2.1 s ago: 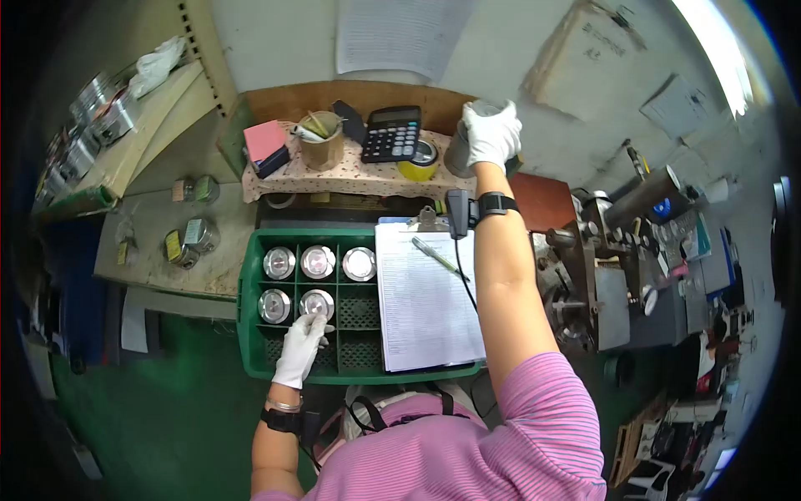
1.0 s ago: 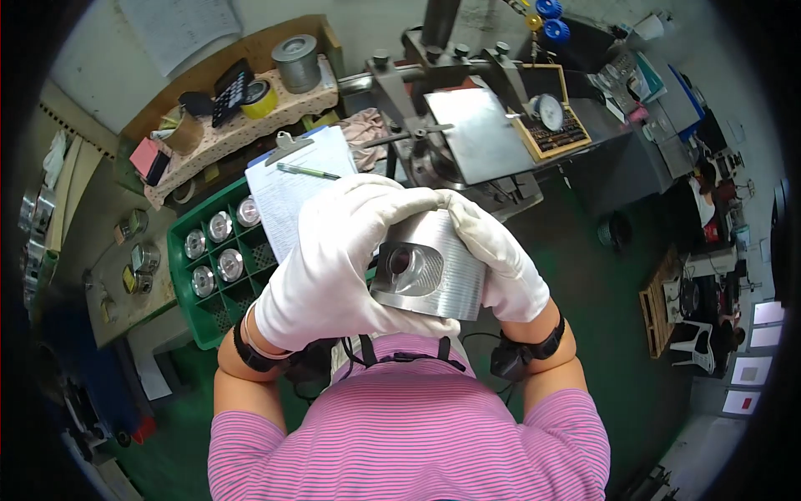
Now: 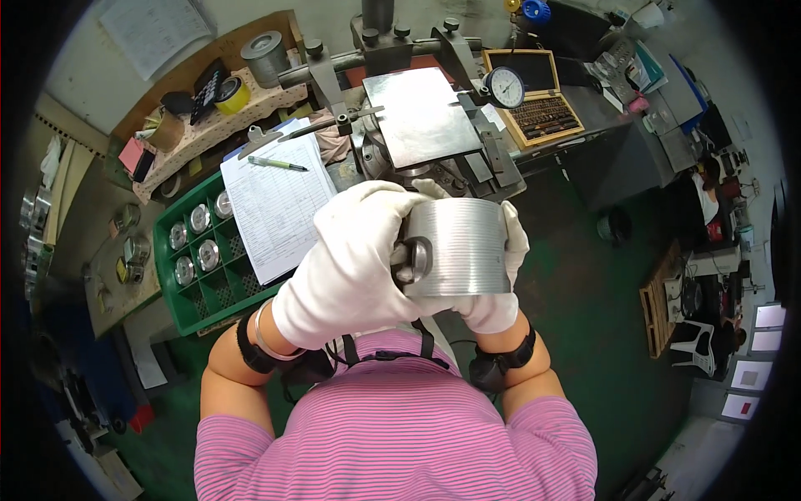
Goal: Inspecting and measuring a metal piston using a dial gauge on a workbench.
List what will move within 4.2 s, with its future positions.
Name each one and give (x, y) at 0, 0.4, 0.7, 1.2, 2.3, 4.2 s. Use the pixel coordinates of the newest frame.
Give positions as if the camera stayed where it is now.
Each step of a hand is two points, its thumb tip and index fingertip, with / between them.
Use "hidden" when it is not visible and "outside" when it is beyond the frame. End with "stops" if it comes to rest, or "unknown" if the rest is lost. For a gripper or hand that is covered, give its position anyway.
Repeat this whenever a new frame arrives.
silver metal piston: (456, 248) (452, 256) (454, 253) (472, 143) (447, 106) (443, 100)
steel adjusting wheel with spoke handles: (378, 157) (378, 157) (378, 157) (378, 157) (398, 157) (403, 159)
left hand: (439, 284)/(437, 196) (449, 270)/(433, 206) (451, 269)/(438, 207) (359, 207)/(352, 199) (379, 167)/(362, 172) (354, 193)/(334, 192)
right hand: (507, 201)/(427, 189) (513, 209)/(433, 184) (519, 218)/(436, 194) (476, 142)/(500, 90) (454, 113)/(472, 63) (454, 201)/(454, 195)

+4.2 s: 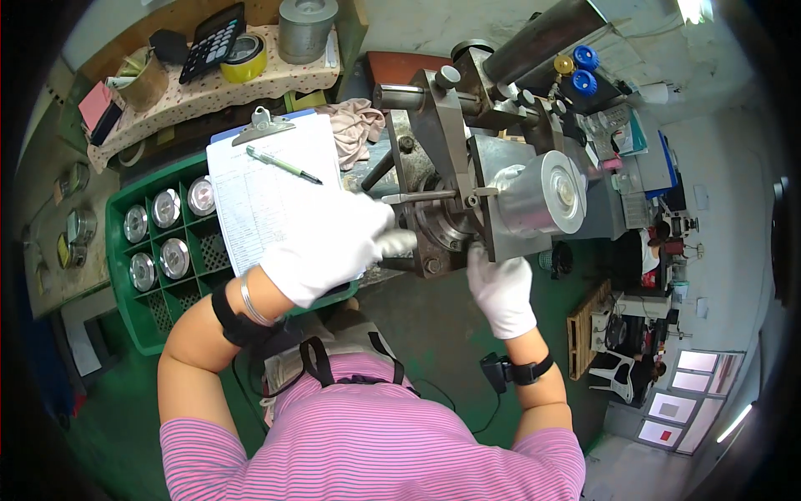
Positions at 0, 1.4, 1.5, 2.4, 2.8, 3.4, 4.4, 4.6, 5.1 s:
silver metal piston: (544, 194) (544, 194) (544, 194) (549, 201) (559, 205) (551, 199) stops
steel adjusting wheel with spoke handles: (451, 213) (451, 213) (451, 213) (451, 213) (459, 206) (469, 223) (456, 209) (452, 202) (440, 208)
left hand: (407, 245)/(375, 233) (396, 194)/(372, 196) (392, 202)/(367, 202) (407, 244)/(378, 240) (417, 208)/(396, 195) (487, 298)/(476, 298) (420, 242)/(391, 231) (423, 219)/(389, 206) (414, 171)/(388, 156)
right hand: (479, 256)/(480, 250) (535, 210)/(527, 195) (522, 218)/(519, 202) (594, 191)/(600, 161) (583, 190)/(597, 151) (576, 187)/(589, 147) (574, 187)/(590, 148) (572, 188)/(585, 146) (548, 187)/(577, 153)

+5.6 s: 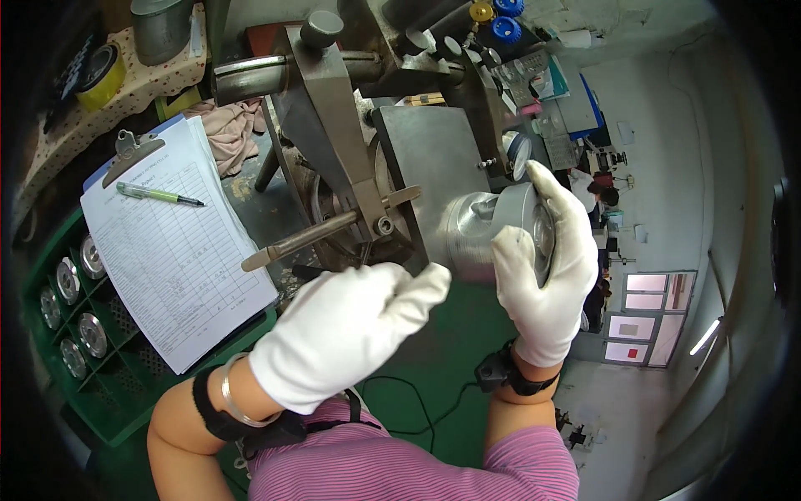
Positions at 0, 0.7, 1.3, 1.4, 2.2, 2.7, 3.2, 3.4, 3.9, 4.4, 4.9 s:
silver metal piston: (503, 234) (504, 199) (510, 196) (515, 196) (511, 192) (505, 189) (515, 185) (517, 182) (521, 177) (517, 176) (513, 181)
steel adjusting wheel with spoke handles: (348, 210) (348, 210) (361, 204) stops
left hand: (442, 309)/(397, 307) (389, 293)/(353, 304) (373, 299)/(350, 296) (369, 295)/(348, 292) (370, 294)/(343, 297) (379, 294)/(348, 312) (380, 293)/(349, 308) (383, 292)/(350, 305) (382, 286)/(349, 307) stops
right hand: (499, 235)/(538, 171) (508, 187)/(536, 133) (532, 189)/(548, 123) (532, 186)/(549, 119) (531, 179)/(549, 115) (521, 151)/(547, 106) (550, 148)/(546, 130) (550, 146)/(546, 125) (555, 149)/(552, 120) (549, 142)/(547, 120) (542, 140)/(541, 104)

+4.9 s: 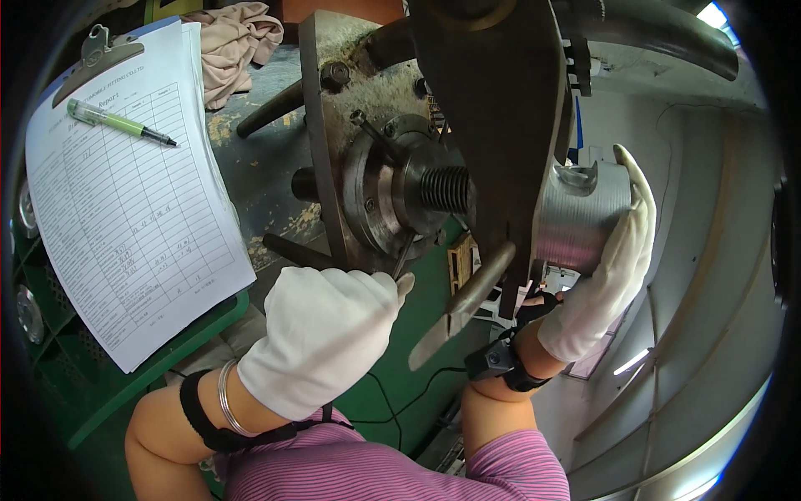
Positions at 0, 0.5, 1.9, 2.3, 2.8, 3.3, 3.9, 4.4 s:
silver metal piston: (583, 217) (581, 218) (569, 200) (577, 200) (582, 209) (578, 211) (586, 223) (595, 237)
left hand: (396, 293)/(355, 316) (397, 293)/(356, 314) (381, 320)/(345, 344) (362, 340)/(328, 361) (348, 337)/(311, 359) (342, 340)/(306, 361) (396, 383)/(369, 415) (566, 271)/(635, 190)
right hand: (634, 197)/(627, 154) (634, 227)/(624, 156) (609, 193)/(617, 149) (638, 221)/(643, 169) (631, 211)/(627, 166) (639, 212)/(633, 160) (580, 234)/(611, 159) (527, 272)/(535, 248)

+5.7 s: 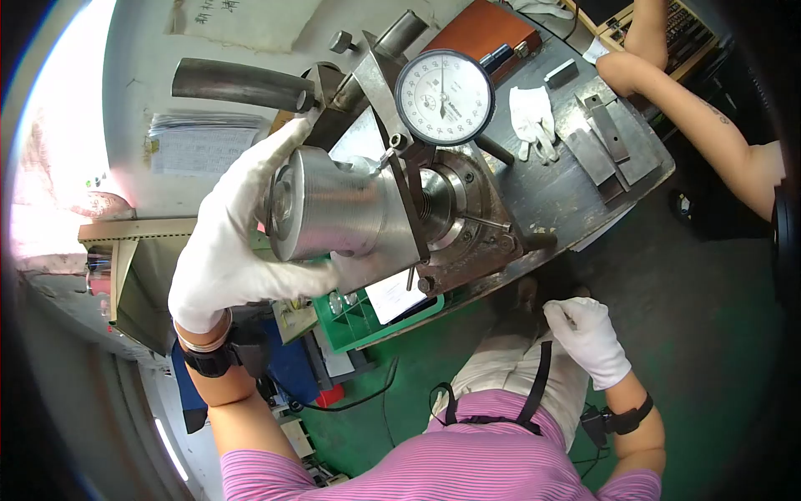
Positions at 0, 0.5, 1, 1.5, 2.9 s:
left hand: (328, 264)/(293, 139) (328, 274)/(280, 133) (324, 256)/(269, 138) (313, 241)/(263, 149) (305, 235)/(270, 147)
right hand: (553, 312)/(553, 315) (549, 311)/(549, 313) (549, 302)/(550, 305) (554, 298)/(555, 301) (571, 285)/(573, 286)

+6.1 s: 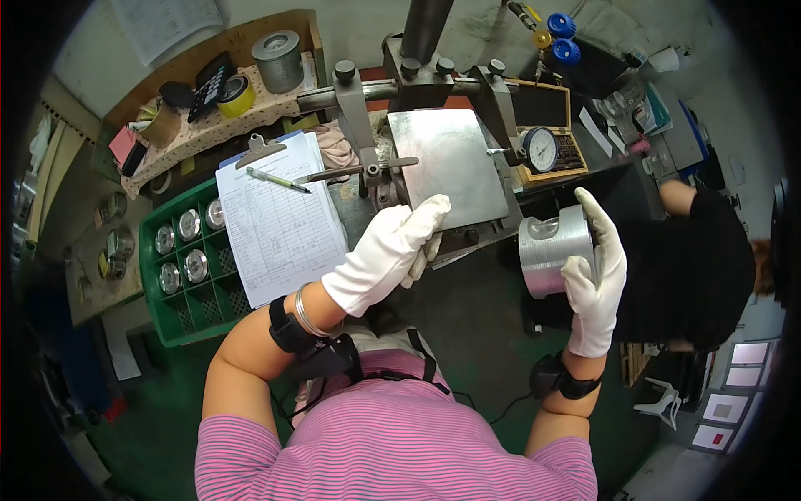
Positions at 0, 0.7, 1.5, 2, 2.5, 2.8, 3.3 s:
silver metal piston: (556, 252) (486, 175) (517, 175) (529, 172) (498, 170) (504, 165) (514, 163)
left hand: (447, 200)/(428, 255) (457, 234)/(435, 268) (339, 280)/(335, 291) (326, 267)/(325, 279) (312, 267)/(311, 282) stops
right hand: (562, 262)/(581, 192) (464, 183)/(502, 114) (522, 198)/(531, 105) (518, 209)/(544, 108) (489, 234)/(510, 106) (492, 181)/(521, 105) (501, 156)/(529, 100)

